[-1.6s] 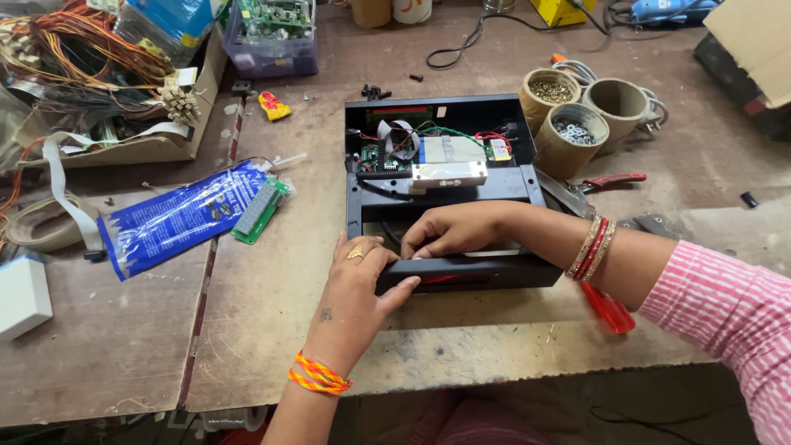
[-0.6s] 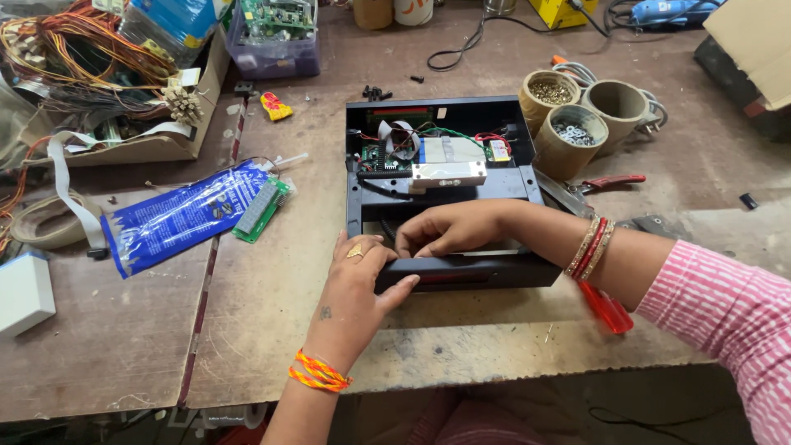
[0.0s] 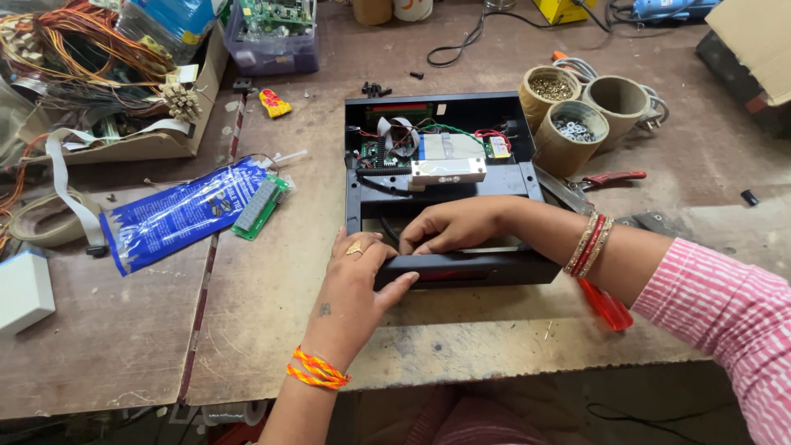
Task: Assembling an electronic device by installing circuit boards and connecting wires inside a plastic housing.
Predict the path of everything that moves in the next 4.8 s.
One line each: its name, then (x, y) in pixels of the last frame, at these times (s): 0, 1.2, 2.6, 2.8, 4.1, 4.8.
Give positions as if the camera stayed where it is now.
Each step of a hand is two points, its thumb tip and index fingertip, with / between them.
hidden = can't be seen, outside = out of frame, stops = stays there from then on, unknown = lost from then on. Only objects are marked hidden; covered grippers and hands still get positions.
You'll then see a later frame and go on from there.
black device housing with electronics: (445, 188) (441, 178) (457, 186) (457, 187) (480, 195) (467, 186)
narrow green circuit board: hidden (437, 276) (449, 290) (454, 284) (425, 299) hidden
left hand: (412, 275)/(393, 260) (376, 247)/(335, 199) (377, 257)/(333, 216) (377, 258)/(332, 214) (386, 266)/(340, 215) (380, 254)/(334, 207)
right hand: (417, 264)/(416, 269) (460, 289)/(436, 273) (465, 298)/(456, 267) (491, 260)/(468, 242) (441, 306)/(434, 299) (428, 297)/(424, 289)

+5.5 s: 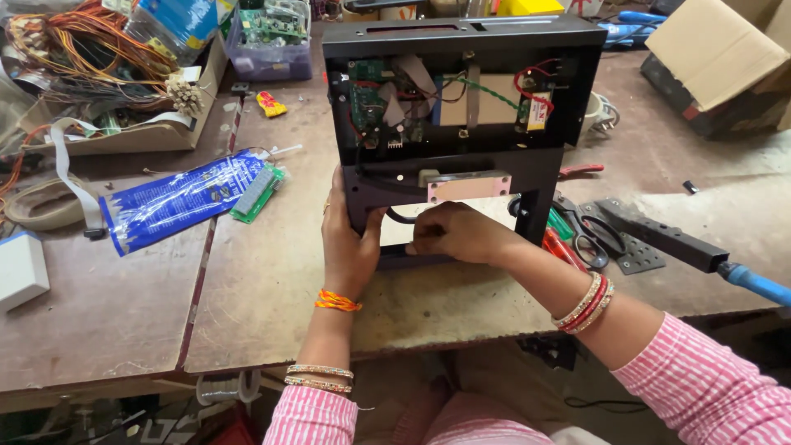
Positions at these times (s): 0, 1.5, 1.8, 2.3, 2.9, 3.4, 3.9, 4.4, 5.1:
black device housing with electronics: (451, 148) (458, 142) (458, 142) (461, 144) (455, 138) (413, 166) (415, 190) (423, 182) (422, 163)
red-handled screwdriver: (554, 245) (554, 245) (554, 245) (554, 245) (554, 245) (554, 245) (553, 256) (547, 342) (542, 324)
left hand: (382, 207)/(338, 165) (379, 208)/(338, 162) (380, 208)/(338, 161) (380, 209)/(338, 163) (381, 202)/(341, 159) (364, 199)/(351, 179) (360, 214)/(350, 216) (473, 254)/(470, 230) (481, 224)/(482, 200)
right hand: (409, 254)/(427, 245) (416, 245)/(418, 247) (419, 250)/(417, 248) (414, 234)/(415, 237) (415, 235)/(416, 242) (567, 250)/(566, 243) (547, 276)/(551, 231) (561, 383)/(555, 330) (554, 360)/(546, 311)

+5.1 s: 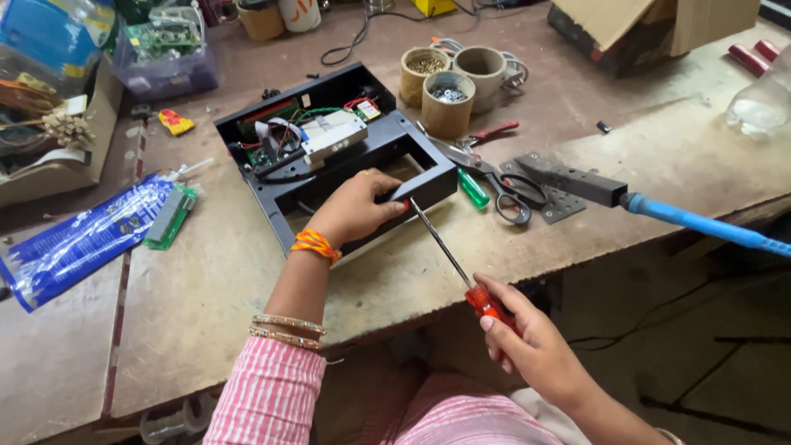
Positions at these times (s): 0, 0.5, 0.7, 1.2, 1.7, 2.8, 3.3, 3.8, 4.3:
red-handled screwdriver: (473, 292) (486, 298) (485, 296) (487, 293) (493, 292) (502, 280) (498, 277) (500, 283) (491, 281)
right hand: (485, 324)/(477, 279) (507, 323)/(489, 285) (506, 320)/(490, 286) (509, 316)/(492, 278) (493, 316)/(496, 296) (517, 284)/(504, 285) (502, 306)/(517, 273) (526, 281)/(500, 298) (505, 317)/(501, 274)

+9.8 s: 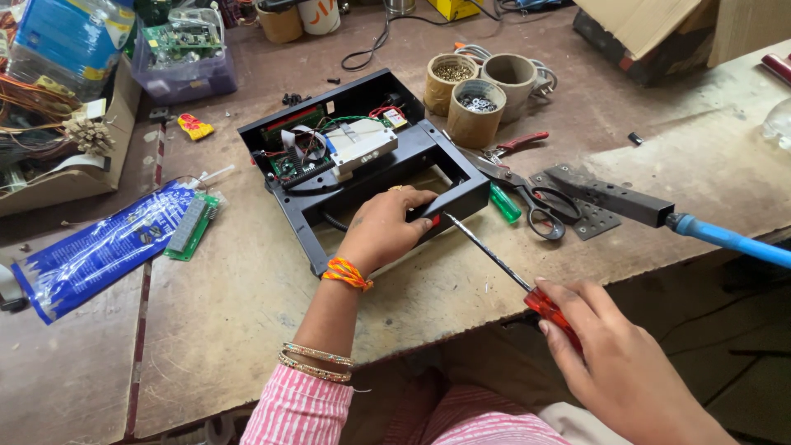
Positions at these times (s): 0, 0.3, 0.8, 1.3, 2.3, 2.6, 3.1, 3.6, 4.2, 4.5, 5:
right hand: (542, 331)/(540, 279) (536, 333)/(533, 280) (568, 305)/(549, 289) (547, 331)/(544, 283) (536, 344)/(531, 291) (544, 334)/(545, 287) (538, 337)/(537, 283) (539, 336)/(535, 284) (546, 328)/(534, 281) (544, 330)/(534, 285) (537, 337)/(530, 282)

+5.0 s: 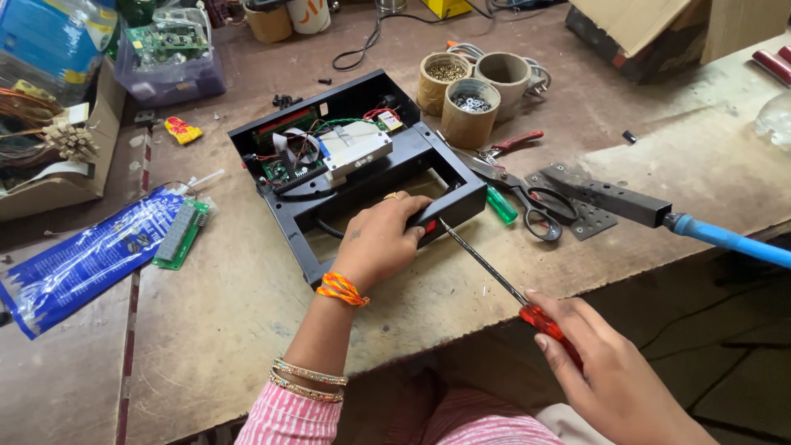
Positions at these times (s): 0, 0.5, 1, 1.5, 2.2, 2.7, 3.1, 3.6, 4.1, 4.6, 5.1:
red-handled screwdriver: (526, 305) (529, 305) (523, 312) (527, 317) (489, 332) (488, 326) (489, 323) stops
left hand: (419, 232)/(430, 204) (419, 232)/(429, 206) (422, 237)/(429, 208) (382, 239)/(382, 203) (389, 251)/(387, 218) (391, 252)/(388, 223) (390, 249)/(386, 221) (386, 248)/(382, 219) (379, 226)/(384, 218) stops
right hand: (536, 344)/(527, 288) (543, 345)/(529, 288) (540, 348)/(531, 304) (551, 379)/(539, 301) (513, 386)/(493, 317) (512, 383)/(490, 314) (513, 377)/(488, 315) (513, 370)/(494, 310) (506, 369)/(497, 315) (504, 365)/(500, 317) (508, 363)/(498, 307)

